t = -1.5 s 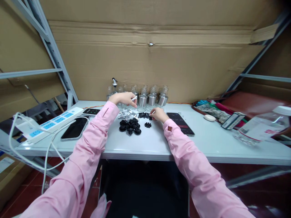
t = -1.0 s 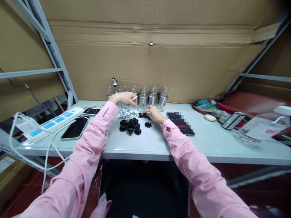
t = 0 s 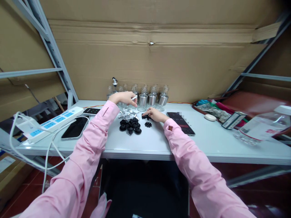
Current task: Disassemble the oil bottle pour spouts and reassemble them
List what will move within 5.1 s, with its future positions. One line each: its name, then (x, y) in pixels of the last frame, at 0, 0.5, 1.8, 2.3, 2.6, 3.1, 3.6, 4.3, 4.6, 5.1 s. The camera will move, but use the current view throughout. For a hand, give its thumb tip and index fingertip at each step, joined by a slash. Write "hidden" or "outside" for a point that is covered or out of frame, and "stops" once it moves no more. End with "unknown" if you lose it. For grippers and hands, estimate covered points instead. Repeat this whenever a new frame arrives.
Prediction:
silver pour spout: (134, 98) (133, 98) (135, 108) stops
tiny black plug: hidden hidden (139, 108) (141, 107) (141, 106) (140, 107) (143, 106) (146, 116) (147, 118) (149, 120)
left hand: (137, 107)/(134, 105) (137, 107)/(134, 106) (139, 116)/(136, 110) (141, 109)/(138, 109) (142, 109)/(140, 109) (140, 112)/(137, 112) (140, 111)/(136, 111) stops
right hand: (150, 114)/(143, 115) (150, 113)/(150, 115) (139, 109)/(138, 108) (142, 106)/(142, 109) (141, 107)/(141, 107) (141, 108)/(139, 106) (144, 105)/(143, 110) (146, 116)/(145, 117) (148, 119)/(147, 120) (151, 120)/(150, 121)

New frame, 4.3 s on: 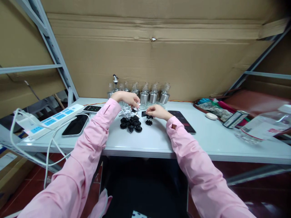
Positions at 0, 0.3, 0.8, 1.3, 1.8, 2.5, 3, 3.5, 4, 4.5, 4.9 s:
tiny black plug: (146, 114) (148, 117) (150, 118) (148, 119) (147, 121) (147, 124) hidden hidden hidden hidden hidden
left hand: (140, 109)/(136, 108) (139, 109)/(136, 108) (139, 109)/(136, 108) (139, 109)/(136, 108) (139, 109)/(136, 108) (138, 109)/(136, 108) (139, 107)/(140, 106) (144, 108)/(149, 101) (145, 111)/(144, 101) (144, 108)/(141, 102) (142, 104)/(141, 106)
right hand: (147, 114)/(146, 115) (149, 117)/(147, 118) (152, 118)/(151, 120) (145, 120)/(150, 121) (145, 121)/(147, 122) (148, 126)/(146, 123) (142, 112)/(141, 112) (143, 104)/(145, 105) (143, 105)/(146, 105) (141, 104)/(143, 103) (141, 106)/(141, 104)

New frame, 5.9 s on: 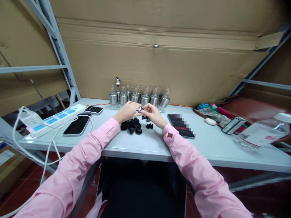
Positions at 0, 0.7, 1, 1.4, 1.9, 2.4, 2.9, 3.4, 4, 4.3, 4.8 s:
silver pour spout: (139, 110) (137, 110) (137, 108) (137, 108) (137, 109) (136, 111) (134, 108) (135, 106) (134, 107) (134, 108) (129, 107)
round black screw cap: (141, 109) (140, 110) (140, 108) (140, 109) (140, 110) (138, 111) (137, 109) (138, 107) (136, 109) (138, 108) (145, 104)
left hand: (143, 114)/(141, 108) (142, 116)/(138, 110) (142, 111)/(138, 110) (142, 106)/(136, 111) (142, 114)/(138, 107) (143, 116)/(136, 109) (142, 113)/(136, 107) (142, 107)/(137, 107) (138, 104)/(131, 110) (139, 104)/(134, 110) (131, 106)/(131, 106)
right hand: (140, 111)/(144, 109) (139, 113)/(142, 110) (140, 111)/(141, 109) (140, 111)/(139, 109) (141, 107)/(140, 112) (138, 109)/(140, 117) (137, 109)/(137, 113) (138, 110)/(137, 111) (135, 111)/(134, 108) (137, 110)/(135, 107) (144, 107)/(143, 103)

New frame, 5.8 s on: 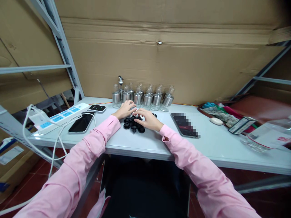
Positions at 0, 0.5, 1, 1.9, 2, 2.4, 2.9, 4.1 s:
steel-sleeved glass oil bottle: (121, 95) (121, 95) (121, 95) (121, 95) (121, 95) (122, 93) (137, 71) (163, 116)
silver pour spout with cap: (121, 81) (121, 81) (121, 81) (121, 81) (121, 81) (121, 74) (125, 37) (161, 85)
black spout nozzle: (120, 77) (120, 77) (120, 77) hidden hidden hidden (120, 40) (160, 79)
left hand: (137, 108)/(137, 107) (192, 163)/(176, 135) (178, 131)/(179, 127) (122, 84)/(120, 72) (122, 84)/(122, 73) (123, 79)/(124, 76) (147, 50)/(130, 35) (171, 99)/(160, 98)
right hand: (135, 119)/(133, 116) (181, 73)/(179, 68) (144, 110)/(140, 112) (159, 119)/(156, 123) (159, 119)/(156, 123) (163, 118)/(158, 122) (149, 105)/(161, 92) (172, 120)/(152, 125)

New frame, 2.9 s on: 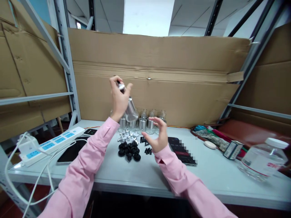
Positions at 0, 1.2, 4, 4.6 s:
steel-sleeved glass oil bottle: (130, 110) (155, 144) (118, 120) (118, 120)
silver pour spout with cap: (121, 88) (148, 120) (109, 112) (118, 103)
black spout nozzle: (118, 83) (149, 112) (108, 109) (117, 98)
left hand: (138, 89)/(126, 79) (159, 130)/(152, 126) (116, 114)/(115, 109) (126, 107)/(125, 104)
right hand: (143, 132)/(152, 120) (165, 148)/(147, 152) (152, 125)/(152, 123) (151, 125)/(151, 123)

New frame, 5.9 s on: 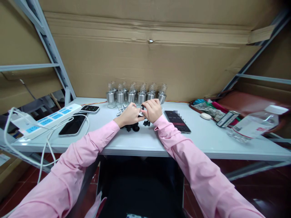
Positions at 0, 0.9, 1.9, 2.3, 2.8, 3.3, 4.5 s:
silver pour spout with cap: (140, 112) (141, 114) (137, 113) (137, 113) (138, 115) (135, 109) (134, 107)
black spout nozzle: (142, 107) (144, 109) (141, 108) (142, 111) (141, 113) (151, 103) (150, 114)
left hand: (143, 116)/(139, 118) (145, 118)/(138, 120) (141, 115)/(139, 113) (139, 115)/(136, 116) (141, 118)/(137, 118) (139, 110)/(134, 112) (141, 109)/(136, 104)
right hand: (140, 111)/(140, 107) (138, 110)/(143, 111) (137, 113)/(140, 105) (138, 111)/(138, 109) (138, 112)/(139, 112) (153, 97)/(149, 103) (150, 114)/(149, 115)

